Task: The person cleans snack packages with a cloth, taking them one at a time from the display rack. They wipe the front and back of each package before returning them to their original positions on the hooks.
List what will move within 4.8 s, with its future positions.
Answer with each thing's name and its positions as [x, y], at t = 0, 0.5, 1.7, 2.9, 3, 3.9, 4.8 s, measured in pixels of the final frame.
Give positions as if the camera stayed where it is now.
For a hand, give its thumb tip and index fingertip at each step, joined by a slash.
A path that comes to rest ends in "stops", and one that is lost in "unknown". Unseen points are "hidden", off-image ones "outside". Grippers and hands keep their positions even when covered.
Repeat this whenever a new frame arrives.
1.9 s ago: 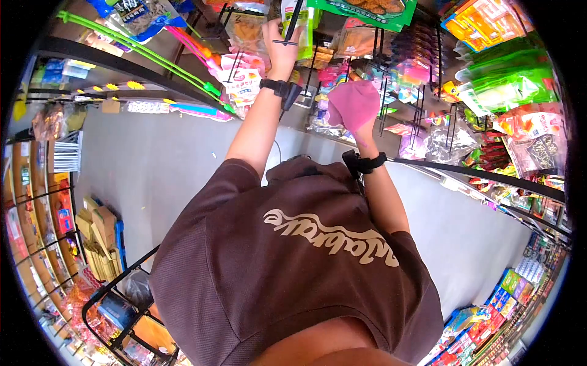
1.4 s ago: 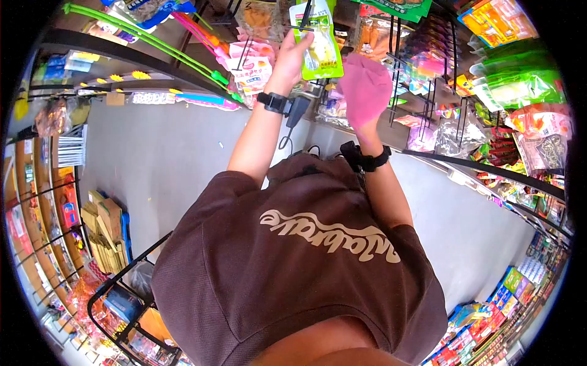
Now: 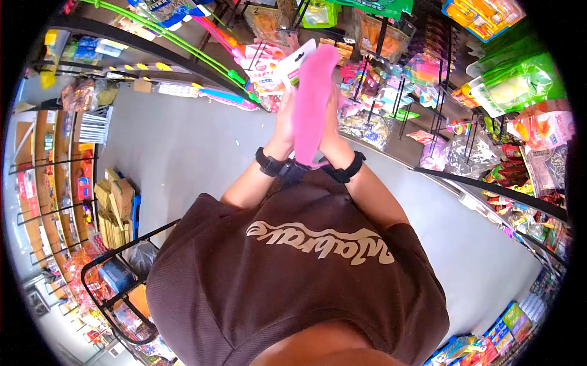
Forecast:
pink cleaning cloth: [313, 101] [318, 86] [310, 110] [369, 92] [370, 89] [381, 93] [304, 83]
green and white snack packet: [296, 70] [294, 59] [311, 59] [374, 58] [375, 55] [369, 43] [369, 43]
green and white snack packet: [319, 14] [319, 14] [319, 14] [319, 14] [319, 14] [315, 29] [295, 66]
left hand: [294, 87]/[307, 74] [285, 73]/[303, 67] [300, 58]/[302, 58] [367, 57]/[368, 59] [365, 53]/[366, 56] [308, 16]/[303, 21] [291, 64]/[296, 59]
right hand: [295, 100]/[309, 75] [298, 84]/[304, 74] [307, 91]/[313, 83] [376, 73]/[379, 71] [376, 67]/[381, 65] [393, 85]/[395, 80] [308, 68]/[311, 60]

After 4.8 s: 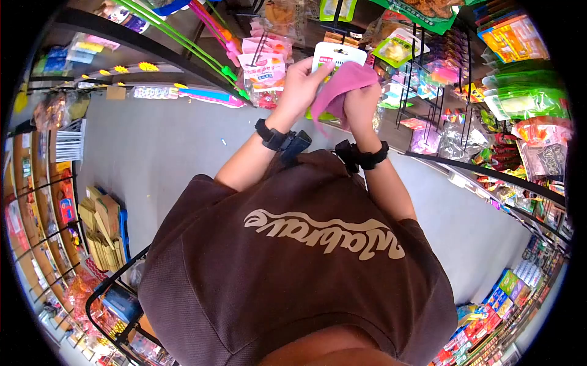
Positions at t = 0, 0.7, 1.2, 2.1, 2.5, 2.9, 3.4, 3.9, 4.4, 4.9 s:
pink cleaning cloth: [343, 86] [365, 94] [382, 101] [395, 92] [400, 86] [401, 65] [423, 79] [406, 94] [395, 92] [351, 67]
green and white snack packet: [334, 68] [357, 76] [383, 76] [402, 69] [404, 62] [401, 46] stops
pair of green and white snack packets: [337, 8] [337, 8] [337, 8] [337, 8] [337, 8] [337, 8] [343, 1] [349, 8] [352, 21] [334, 37]
left hand: [332, 65]/[335, 59] [353, 70]/[356, 65] [378, 76]/[380, 70] [399, 62]/[398, 63] [400, 56]/[397, 56] [355, 19]/[339, 7] [343, 2]/outside [348, 1]/outside outside [330, 41]/[337, 36]
right hand: [349, 71]/[350, 62] [367, 80]/[373, 67] [391, 84]/[392, 76] [411, 75]/[413, 69] [414, 69]/[417, 63] [414, 50]/[419, 48] [436, 72]/[432, 64] [417, 93]/[415, 88] [406, 87]/[404, 80] [334, 72]/[343, 47]

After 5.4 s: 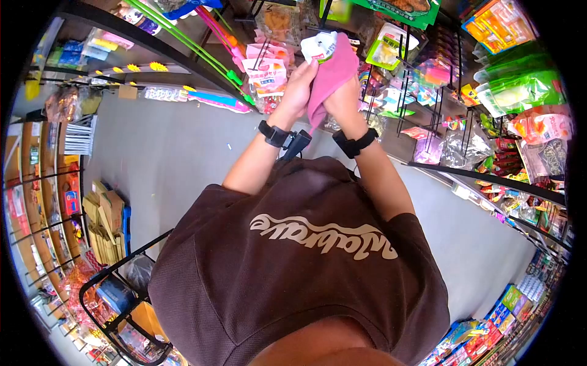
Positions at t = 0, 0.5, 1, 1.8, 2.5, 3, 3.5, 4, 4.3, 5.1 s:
pink cleaning cloth: [333, 75] [352, 100] [390, 106] [352, 114] [345, 86] [332, 68] [310, 51] [325, 78] [339, 91] [378, 81]
pair of green and white snack packets: [319, 49] [334, 65] [361, 71] [341, 67] [318, 51] [323, 36] [284, 17] [314, 26] [309, 35] [332, 53]
left hand: [315, 58]/[327, 53] [316, 58]/[332, 50] [357, 79]/[368, 79] [324, 62]/[335, 55] [304, 51]/[317, 46] [326, 53]/[332, 43] [284, 27]/[298, 21] [309, 36]/[323, 37] [301, 35]/[316, 33] [320, 51]/[332, 43]
right hand: [318, 73]/[327, 54] [344, 83]/[351, 76] [372, 100]/[385, 85] [351, 111]/[350, 102] [365, 64]/[374, 47] [338, 54]/[362, 48] [312, 71]/[317, 60] [317, 99]/[309, 91] [348, 84]/[344, 71] [358, 67]/[373, 56]

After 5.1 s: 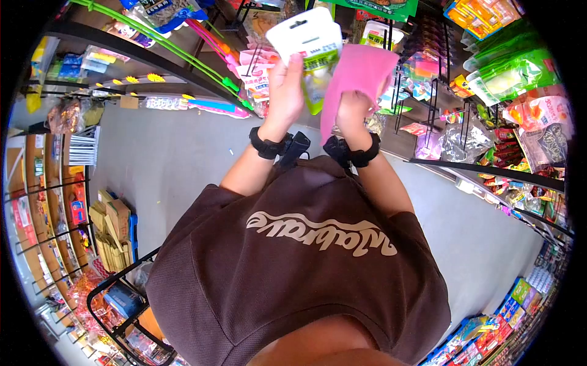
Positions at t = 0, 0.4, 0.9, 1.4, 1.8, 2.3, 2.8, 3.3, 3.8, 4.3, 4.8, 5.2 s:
pink cleaning cloth: [358, 78] [350, 60] [357, 79] [363, 64] [348, 73] [350, 80] [353, 72] [345, 86] [358, 89] [367, 93] [355, 82] [335, 91]
pair of green and white snack packets: [310, 55] [317, 48] [330, 52] [280, 55] [308, 70] [309, 73] [312, 80] [290, 68] [319, 84] [311, 71] [283, 59] [265, 54]
left hand: [297, 54]/[310, 45] [322, 66]/[326, 51] [330, 71]/[343, 58] [250, 43]/[263, 29] [296, 67]/[309, 61] [287, 55]/[308, 47] [289, 59]/[308, 51] [252, 49]/[278, 35] [310, 60]/[318, 56] [303, 51]/[306, 46] [265, 41]/[267, 32] [245, 37]/[250, 27]
right hand: [337, 66]/[351, 53] [332, 68]/[334, 51] [341, 52]/[336, 42] [340, 66]/[340, 53] [323, 69]/[324, 58] [326, 64]/[326, 52] [322, 67]/[324, 47] [321, 98]/[322, 73] [331, 78]/[334, 68] [342, 87]/[344, 72] [336, 84]/[348, 56] [318, 83]/[334, 54]

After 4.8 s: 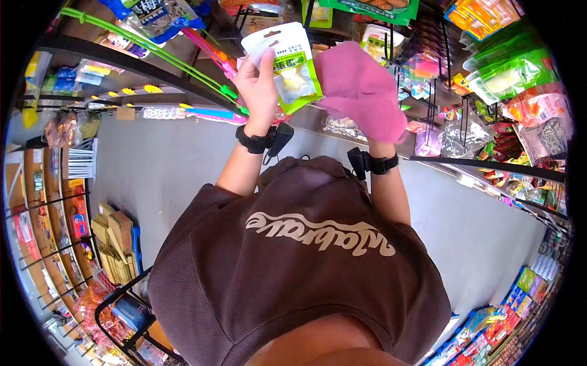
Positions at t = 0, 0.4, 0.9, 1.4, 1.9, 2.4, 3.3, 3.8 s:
pink cleaning cloth: [360, 89] [341, 100] [343, 123] [359, 116] [379, 113] [378, 117] [375, 126] [373, 120]
pair of green and white snack packets: [286, 68] [269, 64] [314, 67] [352, 75] [370, 81] [372, 82] [370, 90] [368, 85]
green and white snack packet: [317, 14] [317, 14] [317, 14] [317, 14] [317, 14] [311, 2] [311, 5] [313, 35]
left hand: [268, 50]/[269, 41] [248, 46]/[251, 36] [305, 59]/[307, 52] [348, 77]/[337, 49] [316, 15]/[296, 3] [325, 10]/[306, 5] [324, 9]/[314, 10] [319, 31]/[316, 25]
right hand: [341, 93]/[352, 63] [324, 92]/[339, 61] [317, 89]/[326, 78] [352, 94]/[356, 82] [369, 98]/[372, 90] [366, 107]/[370, 93] [365, 114]/[366, 101] [363, 105]/[364, 95]

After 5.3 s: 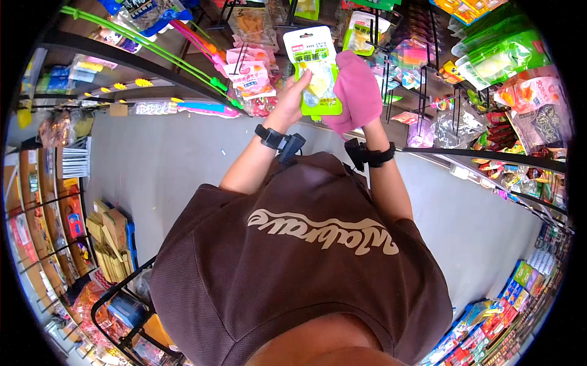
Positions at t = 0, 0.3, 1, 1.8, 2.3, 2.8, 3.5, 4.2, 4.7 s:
pink cleaning cloth: [356, 91] [367, 93] [351, 86] [349, 94] [361, 108] [370, 108] [390, 110] [376, 94] [346, 87]
pair of green and white snack packets: [316, 77] [303, 69] [325, 66] [315, 55] [336, 60] [347, 64] [324, 69] [322, 68] [322, 59]
green and white snack packet: [314, 70] [300, 62] [323, 64] [325, 57] [353, 67] [361, 70] [335, 78] [334, 78] [321, 62]
left hand: [308, 68]/[319, 65] [294, 59]/[307, 57] [325, 73]/[327, 69] [321, 60]/[328, 57] [338, 61]/[347, 62] [343, 66]/[358, 67] [302, 55]/[321, 51] [314, 56]/[326, 57] [324, 63]/[300, 42]
right hand: [335, 82]/[342, 62] [348, 84]/[359, 63] [334, 72]/[336, 64] [333, 83]/[336, 68] [341, 95]/[346, 88] [359, 92]/[361, 81] [377, 100]/[379, 89] [357, 88]/[356, 73] [330, 80]/[333, 66]

